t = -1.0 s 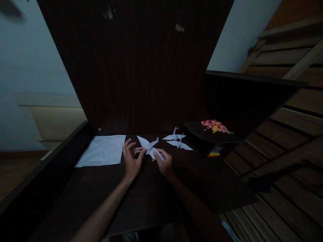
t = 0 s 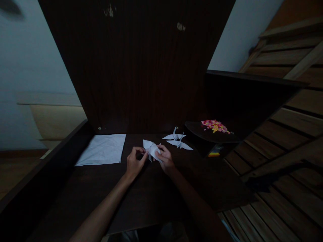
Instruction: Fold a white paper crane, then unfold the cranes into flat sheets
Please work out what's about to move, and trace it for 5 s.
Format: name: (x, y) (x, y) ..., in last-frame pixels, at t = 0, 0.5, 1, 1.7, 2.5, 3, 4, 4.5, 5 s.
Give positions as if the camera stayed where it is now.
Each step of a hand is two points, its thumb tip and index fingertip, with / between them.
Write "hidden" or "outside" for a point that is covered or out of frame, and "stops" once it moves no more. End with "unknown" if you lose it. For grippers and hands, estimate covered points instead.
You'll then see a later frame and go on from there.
left hand: (147, 153)/(143, 152) (147, 155)/(149, 147) (147, 157)/(151, 148) (148, 158)/(150, 149) (147, 151)/(149, 149) (148, 151)/(148, 149) (150, 153)/(148, 146) (151, 153)/(147, 149) (144, 149)/(145, 152)
right hand: (155, 152)/(156, 148) (154, 154)/(156, 149) (156, 151)/(157, 152) (155, 155)/(158, 154) (155, 156)/(157, 152) (159, 151)/(160, 147) (158, 151)/(158, 148) (155, 154)/(152, 149) (151, 157)/(149, 152)

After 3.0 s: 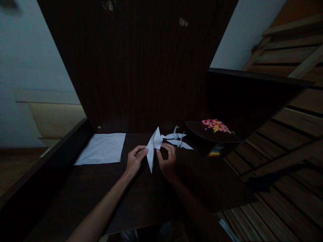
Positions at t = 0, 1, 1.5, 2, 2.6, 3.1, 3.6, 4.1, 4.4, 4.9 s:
white origami crane paper: (154, 145) (153, 147) (150, 147) (148, 153) (150, 152) (150, 157) (145, 157) (142, 151) (137, 148) (146, 151)
left hand: (148, 150)/(148, 149) (150, 153)/(148, 145) (151, 152)/(147, 148) (144, 148)/(145, 151) (146, 151)/(145, 150) (148, 150)/(147, 152) (142, 144)/(142, 147) (141, 145)/(137, 148) (134, 143)/(130, 146) (146, 150)/(144, 143)
right hand: (159, 150)/(160, 146) (159, 151)/(158, 147) (156, 154)/(152, 148) (152, 156)/(149, 151) (153, 154)/(153, 152) (153, 154)/(153, 152) (153, 157)/(149, 159) (149, 160)/(148, 155) (149, 157)/(147, 157) (151, 156)/(151, 151)

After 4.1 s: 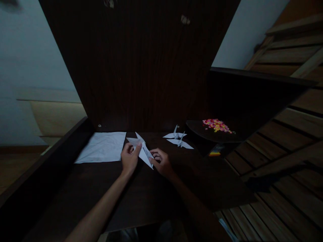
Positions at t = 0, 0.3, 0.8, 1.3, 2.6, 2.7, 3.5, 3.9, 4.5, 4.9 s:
white origami crane paper: (143, 150) (137, 147) (147, 150) (152, 151) (151, 150) (151, 147) (150, 147) (149, 147) (146, 142) (142, 145)
left hand: (141, 144)/(138, 147) (135, 142)/(131, 145) (146, 149)/(144, 142) (148, 152)/(149, 142) (142, 149)/(146, 147) (144, 150)/(146, 146) (144, 151)/(141, 144) (140, 150)/(139, 145) (140, 148)/(140, 141) (145, 150)/(139, 142)
right hand: (149, 159)/(149, 154) (149, 157)/(148, 156) (151, 155)/(152, 150) (155, 153)/(154, 152) (160, 152)/(155, 151) (158, 152)/(155, 149) (157, 153)/(154, 151) (157, 155)/(154, 153) (162, 149)/(163, 146) (156, 151)/(159, 146)

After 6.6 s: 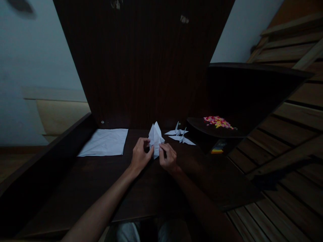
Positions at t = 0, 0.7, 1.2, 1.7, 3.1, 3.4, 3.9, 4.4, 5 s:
white origami crane paper: (156, 138) (158, 137) (157, 139) (156, 141) (150, 151) (136, 153) (104, 115) (106, 132) (107, 142)
left hand: (153, 146)/(151, 142) (150, 143)/(151, 137) (150, 143)/(151, 142) (149, 142)/(150, 142) (136, 131)/(135, 133) (125, 130)/(124, 133) (95, 128)/(100, 125) unknown
right hand: (161, 150)/(158, 145) (165, 147)/(161, 143) (162, 149)/(157, 145) (165, 145)/(160, 142) (166, 140)/(166, 145) (166, 147)/(161, 142) (153, 147)/(152, 147) (152, 151)/(152, 152) (151, 151)/(152, 153)

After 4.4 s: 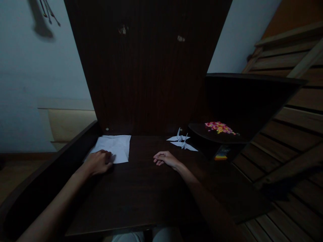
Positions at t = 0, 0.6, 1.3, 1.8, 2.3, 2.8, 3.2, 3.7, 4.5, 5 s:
white origami crane paper: (112, 139) (112, 148) stops
white origami crane paper: (184, 145) (184, 145) (184, 145) (182, 145) (164, 145) (149, 146) (150, 146) (149, 148) (155, 144) (152, 142)
right hand: (154, 157)/(155, 159) (153, 157)/(155, 159) (168, 145)/(167, 146) (189, 145)/(187, 143) (172, 145)/(168, 146) (154, 149)/(153, 150) (157, 147)/(158, 148) (155, 152)/(158, 144) (160, 147)/(161, 146) (156, 154)/(152, 150)

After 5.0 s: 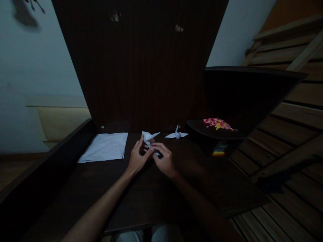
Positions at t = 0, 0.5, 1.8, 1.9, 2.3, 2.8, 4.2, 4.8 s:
white origami crane paper: (149, 140) (150, 147) (151, 146) (151, 146) (153, 144) (154, 144) (147, 136) (151, 143)
left hand: (152, 147)/(147, 135) (149, 147)/(145, 138) (149, 146)/(147, 144) (149, 146)/(147, 144) (147, 147)/(147, 143) (148, 147)/(150, 146) (137, 140)/(135, 137) (136, 137)/(136, 138)
right hand: (154, 152)/(150, 148) (154, 149)/(152, 147) (159, 148)/(154, 146) (159, 149)/(154, 146) (159, 147)/(156, 146) (157, 148)/(157, 147) (165, 142)/(161, 139) (156, 145)/(157, 149)

